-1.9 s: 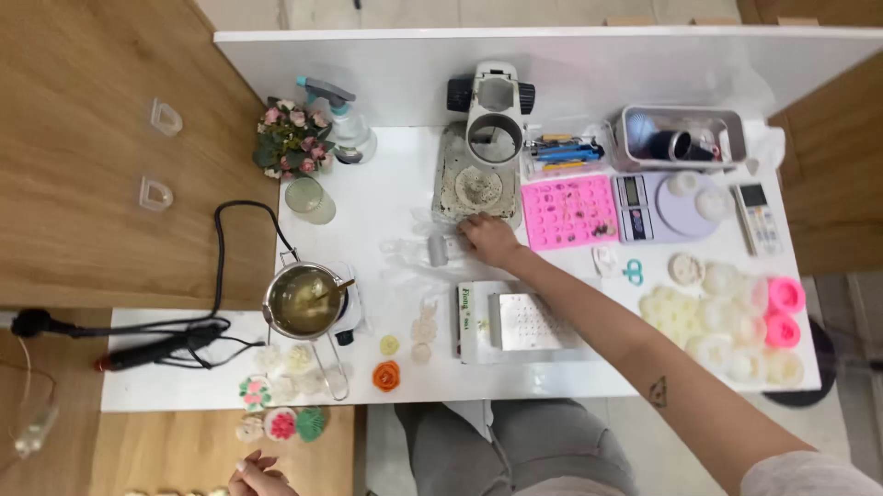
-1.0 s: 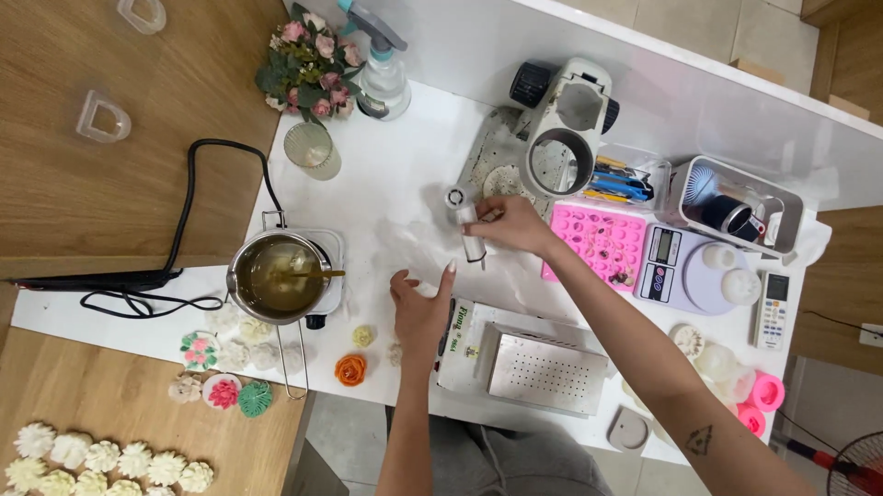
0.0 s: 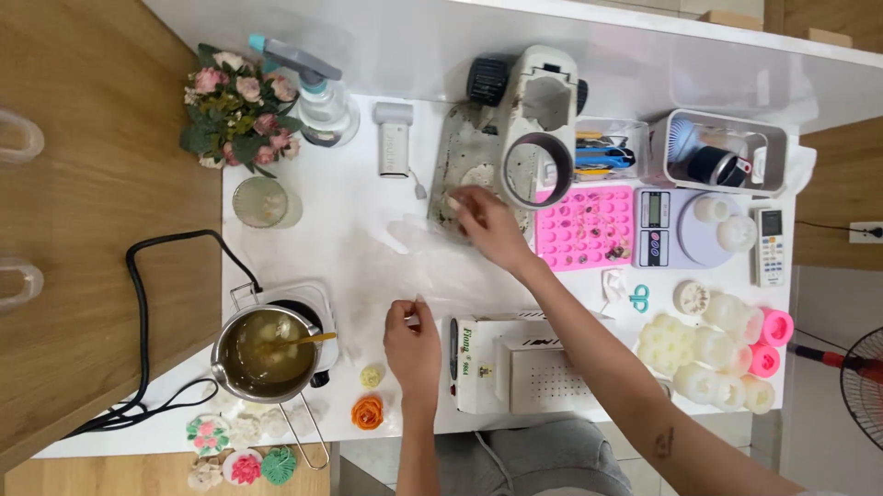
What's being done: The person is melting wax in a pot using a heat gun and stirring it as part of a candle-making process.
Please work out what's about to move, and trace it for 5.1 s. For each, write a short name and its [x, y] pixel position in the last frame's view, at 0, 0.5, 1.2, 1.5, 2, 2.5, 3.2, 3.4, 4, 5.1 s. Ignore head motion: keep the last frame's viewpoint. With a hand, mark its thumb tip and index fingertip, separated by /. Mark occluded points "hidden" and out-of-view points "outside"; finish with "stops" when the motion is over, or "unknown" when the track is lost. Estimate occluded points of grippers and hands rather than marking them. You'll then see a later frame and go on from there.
left hand: [421, 299]/[421, 313] [430, 313]/[429, 329] [426, 330]/[422, 345] [430, 337]/[426, 350] [378, 365]/[386, 316] [447, 396]/[448, 363] [524, 450]/[523, 455] [509, 449]/[506, 454] [504, 420]/[472, 424] [582, 415]/[578, 402]
right hand: [457, 208]/[453, 195] [500, 184]/[498, 173] [478, 180]/[481, 166] [485, 179]/[485, 164] [557, 285]/[517, 277] [636, 360]/[568, 320] outside/[649, 362] [580, 452]/[595, 358] [571, 386]/[592, 337] [589, 388]/[569, 409]

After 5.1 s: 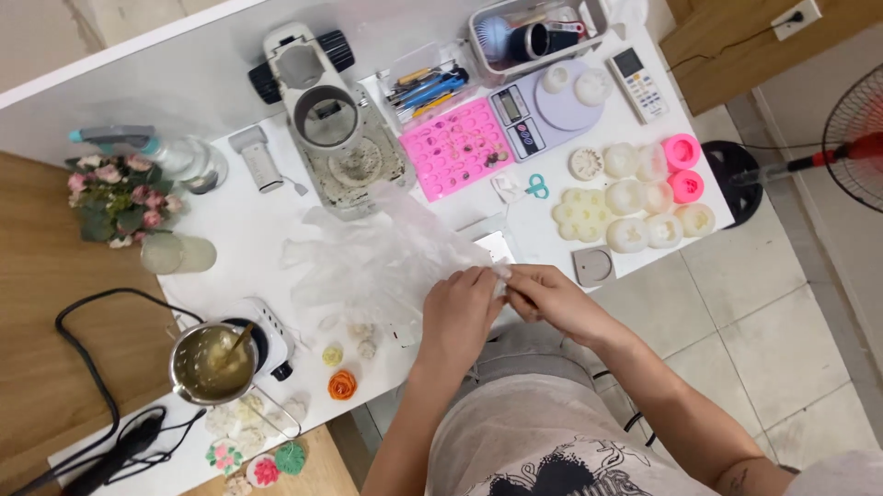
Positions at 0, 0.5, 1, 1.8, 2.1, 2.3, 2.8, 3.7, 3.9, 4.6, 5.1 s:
left hand: [498, 298]/[490, 287] [485, 291]/[483, 277] [508, 306]/[512, 293] [567, 325]/[574, 315] [578, 339]/[584, 335] [587, 345]/[596, 338] [495, 256]/[481, 270] [414, 240]/[410, 241] [412, 228]/[407, 244] [477, 266]/[458, 279] [501, 292]/[445, 253]
right hand: [512, 276]/[507, 303] [497, 276]/[472, 275] [514, 232]/[478, 222] [554, 177]/[491, 160] [562, 168]/[505, 147] [569, 168]/[517, 141] [613, 163]/[578, 126] [701, 147]/[627, 94] [686, 148]/[601, 106] [485, 270]/[479, 222] [542, 230]/[534, 216]

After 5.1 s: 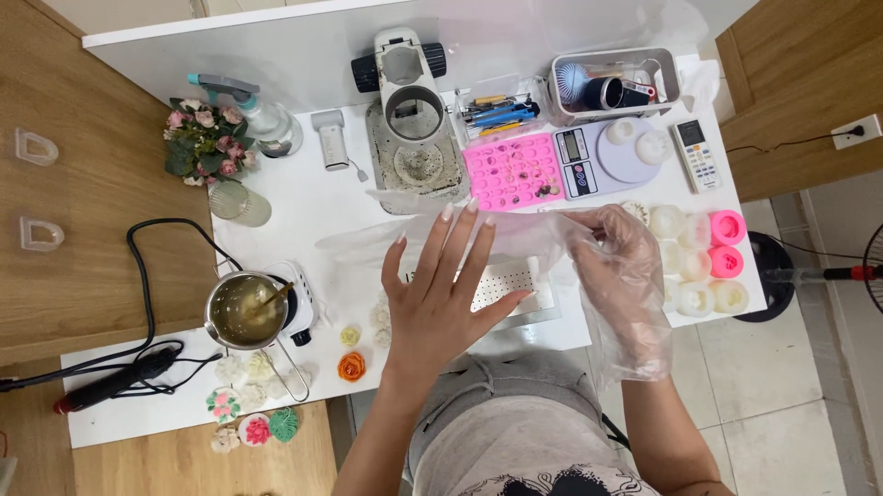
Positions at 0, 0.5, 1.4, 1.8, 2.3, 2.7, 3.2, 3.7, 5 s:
left hand: [523, 281]/[479, 232] [528, 296]/[527, 246] [475, 288]/[450, 247] [468, 309]/[464, 277] [458, 303]/[446, 292] [445, 316]/[437, 290] unknown
right hand: [571, 235]/[566, 220] [542, 238]/[539, 235] [484, 281]/[495, 289] [478, 282]/[489, 292] [480, 278]/[487, 279] [465, 285]/[475, 286] [449, 282]/[457, 278] [437, 267]/[447, 264] [435, 309]/[454, 243]

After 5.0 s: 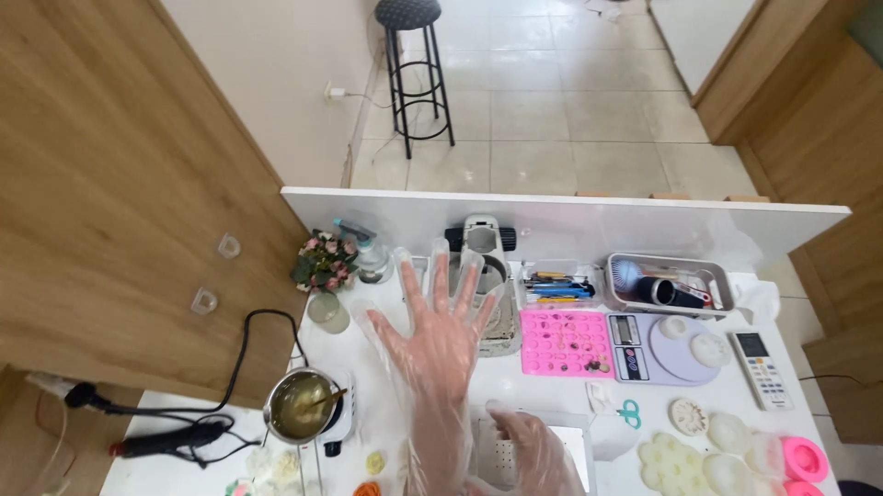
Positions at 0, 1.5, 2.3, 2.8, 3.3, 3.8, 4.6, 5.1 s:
gold stirring spoon: [326, 400] [326, 400] [326, 400] [316, 418] [293, 420] [301, 425] stops
left hand: [365, 311]/[404, 256] [328, 477]/[314, 412] outside outside/[329, 481] [317, 486]/[344, 491] [323, 483]/[348, 491] stops
right hand: [467, 474]/[497, 411] outside [317, 428]/[340, 408] [318, 402]/[340, 390] [278, 408]/[283, 414] [285, 424]/[295, 427] [287, 421]/[301, 418] [284, 427]/[294, 426]

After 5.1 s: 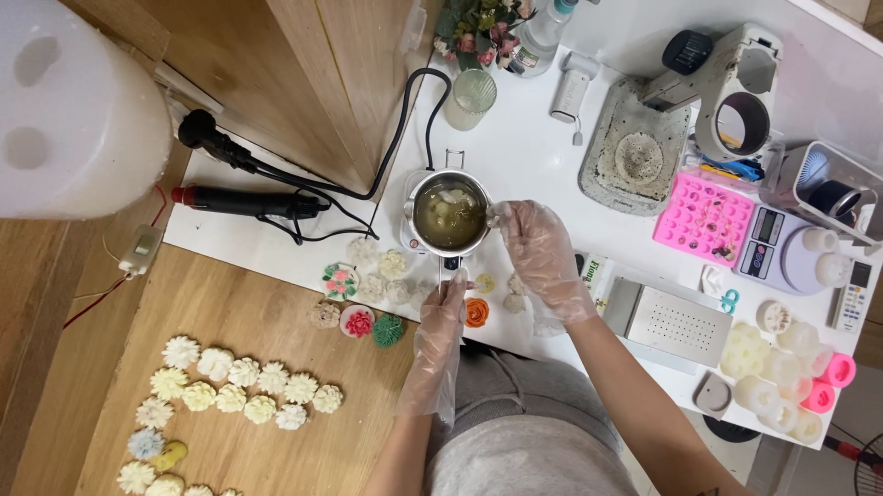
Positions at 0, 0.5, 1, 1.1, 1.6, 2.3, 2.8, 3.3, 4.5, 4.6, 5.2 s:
right hand: [498, 210]/[493, 212] [501, 217]/[492, 207] [503, 219]/[499, 218] [503, 217]/[497, 214] [505, 207]/[499, 210] [484, 225]/[479, 221] [505, 215]/[491, 222] [497, 238]/[490, 232] [497, 229]/[488, 228] [499, 232]/[492, 228] [499, 220]/[485, 224]

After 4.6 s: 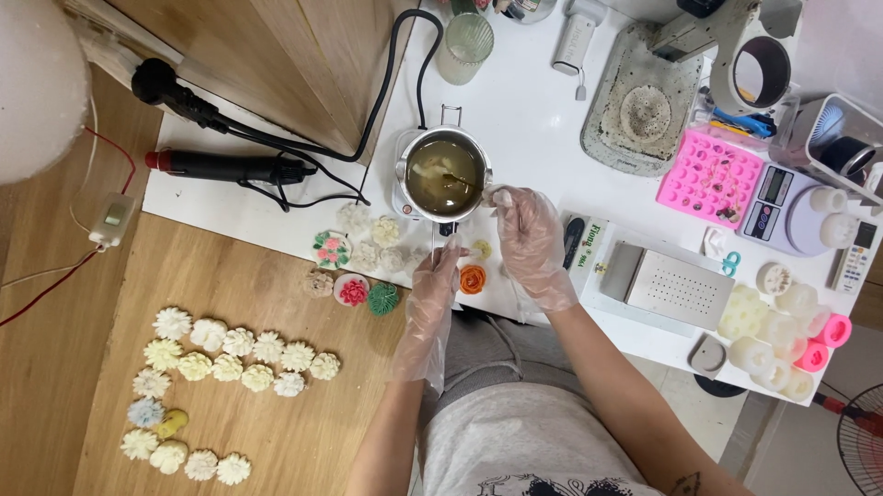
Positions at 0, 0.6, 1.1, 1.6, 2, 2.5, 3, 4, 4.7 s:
gold stirring spoon: [469, 185] [468, 192] [461, 192] [455, 196] [455, 194] [458, 186] [453, 190] [458, 190] [463, 186]
left hand: [457, 247]/[466, 253] [457, 243]/[469, 255] [455, 249]/[468, 254] [456, 245]/[466, 253] [419, 238]/[423, 237] [407, 215]/[396, 202] [391, 230]/[385, 213] [403, 226]/[401, 213] [418, 210]/[407, 194]
right hand: [500, 198]/[494, 193] [500, 185]/[486, 189] [504, 185]/[489, 189] [498, 194]/[482, 196] [503, 193]/[488, 192] [513, 184]/[497, 186] [484, 184]/[471, 188] [505, 176]/[489, 191] [514, 172]/[498, 184]

